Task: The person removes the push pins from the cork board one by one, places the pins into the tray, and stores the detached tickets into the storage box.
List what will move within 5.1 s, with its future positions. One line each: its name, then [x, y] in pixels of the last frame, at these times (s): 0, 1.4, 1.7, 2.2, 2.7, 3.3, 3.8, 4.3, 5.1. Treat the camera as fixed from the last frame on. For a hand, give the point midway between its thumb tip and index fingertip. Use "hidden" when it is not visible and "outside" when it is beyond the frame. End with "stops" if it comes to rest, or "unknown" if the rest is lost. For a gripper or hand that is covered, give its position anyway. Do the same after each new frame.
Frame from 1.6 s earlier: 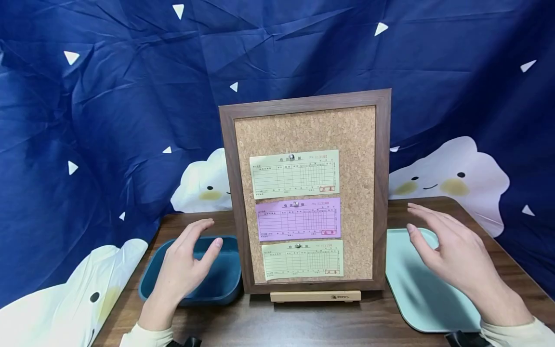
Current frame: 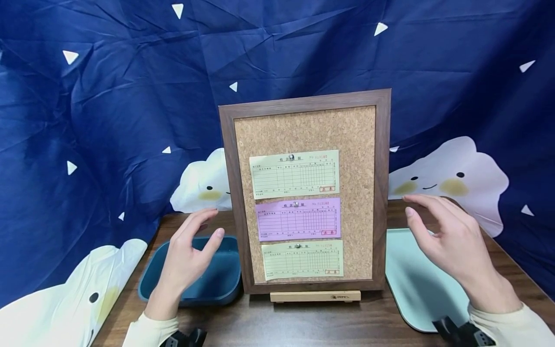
left hand: [226, 221] [233, 205] [237, 203] [240, 197] [245, 193] [248, 187] [250, 183] [254, 179] [259, 174]
right hand: [414, 204] [390, 187] [385, 186] [379, 184] [373, 180] [368, 178] [358, 176] [350, 172] [337, 169]

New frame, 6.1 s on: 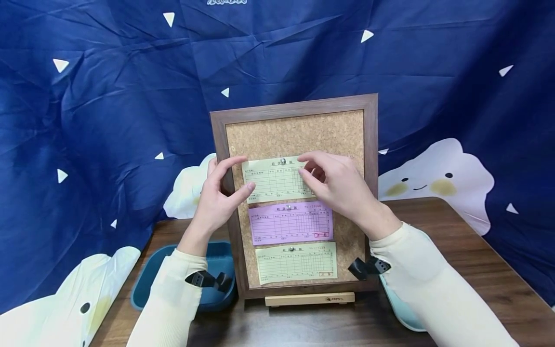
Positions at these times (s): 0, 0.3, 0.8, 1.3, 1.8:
right hand: [306, 166] [300, 164] [293, 162] stops

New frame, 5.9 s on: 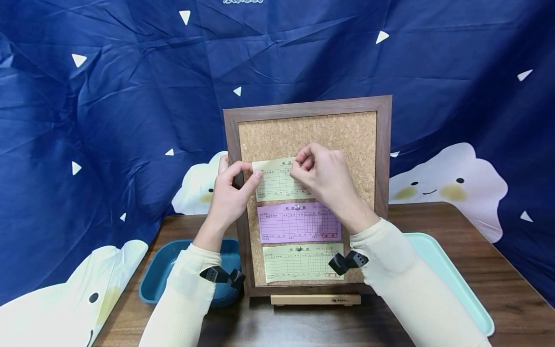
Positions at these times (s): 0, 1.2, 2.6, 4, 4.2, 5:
pale green paper ticket: [295, 178] [291, 178] [282, 177] [276, 178] [275, 177] [269, 177]
metal push pin: [293, 162] [300, 164] [310, 165] [319, 167] stops
left hand: [265, 175] [263, 175] [252, 174] [245, 174] [243, 174] [237, 173]
right hand: [305, 165] [310, 168] [320, 168] [329, 170] stops

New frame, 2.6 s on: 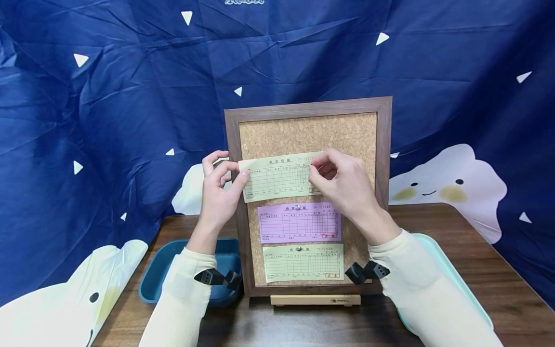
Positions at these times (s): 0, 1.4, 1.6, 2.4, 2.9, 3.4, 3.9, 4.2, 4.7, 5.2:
pale green paper ticket: [283, 177] [277, 178] [276, 177] [269, 177] [266, 178] [264, 178] [262, 179] [261, 179] [257, 179] [254, 181]
metal push pin: [310, 165] [320, 167] [320, 168] [323, 169] [327, 171] [330, 171] [333, 171] [334, 171] [339, 171] [344, 172]
left hand: [253, 174] [246, 174] [244, 174] [237, 173] [235, 173] [231, 173] [230, 174] [228, 174] [224, 175] [222, 176]
right hand: [320, 168] [330, 170] [331, 170] [333, 171] [337, 171] [340, 172] [343, 172] [344, 173] [348, 173] [355, 173]

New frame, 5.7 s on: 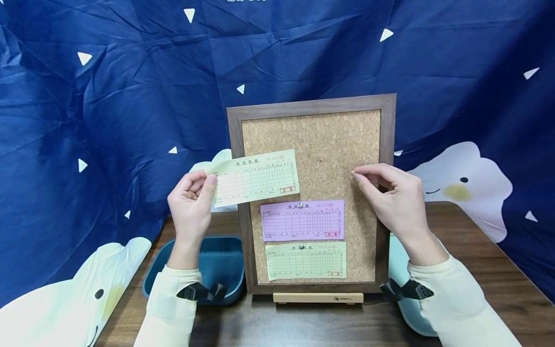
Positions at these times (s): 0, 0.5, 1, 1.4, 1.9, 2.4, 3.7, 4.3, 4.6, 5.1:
pale green paper ticket: [253, 178] [251, 179] [249, 179] [246, 179] [242, 180] [239, 181] [229, 187] [225, 189] stops
metal push pin: [353, 173] [359, 173] [363, 175] [366, 175] [371, 177] [379, 178] [393, 186] [397, 188] [398, 190] [401, 192]
left hand: [221, 175] [218, 175] [216, 175] [213, 177] [209, 177] [207, 178] [197, 184] [193, 187] stops
right hand: [362, 174] [368, 173] [373, 176] [377, 178] [382, 180] [391, 180] [403, 188] [407, 190] [409, 192] [413, 194]

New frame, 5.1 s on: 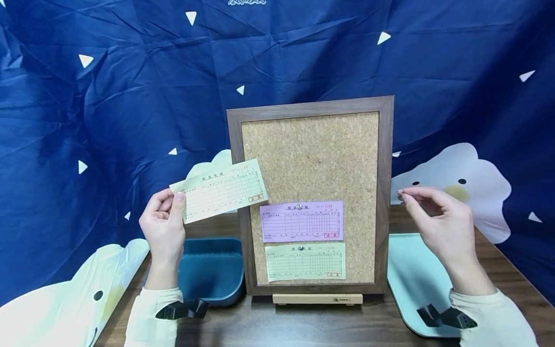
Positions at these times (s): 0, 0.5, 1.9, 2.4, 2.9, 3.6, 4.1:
pale green paper ticket: [220, 191] [216, 193] [203, 202] [197, 206] [194, 211] [192, 217] [191, 225]
metal push pin: [400, 193] [402, 194] [412, 202] [414, 208] [418, 213] [419, 223] [420, 227]
left hand: [189, 190] [184, 192] [172, 201] [166, 206] [164, 211] [162, 216] [162, 224]
right hand: [411, 195] [412, 196] [422, 205] [425, 210] [428, 216] [429, 226] [430, 229]

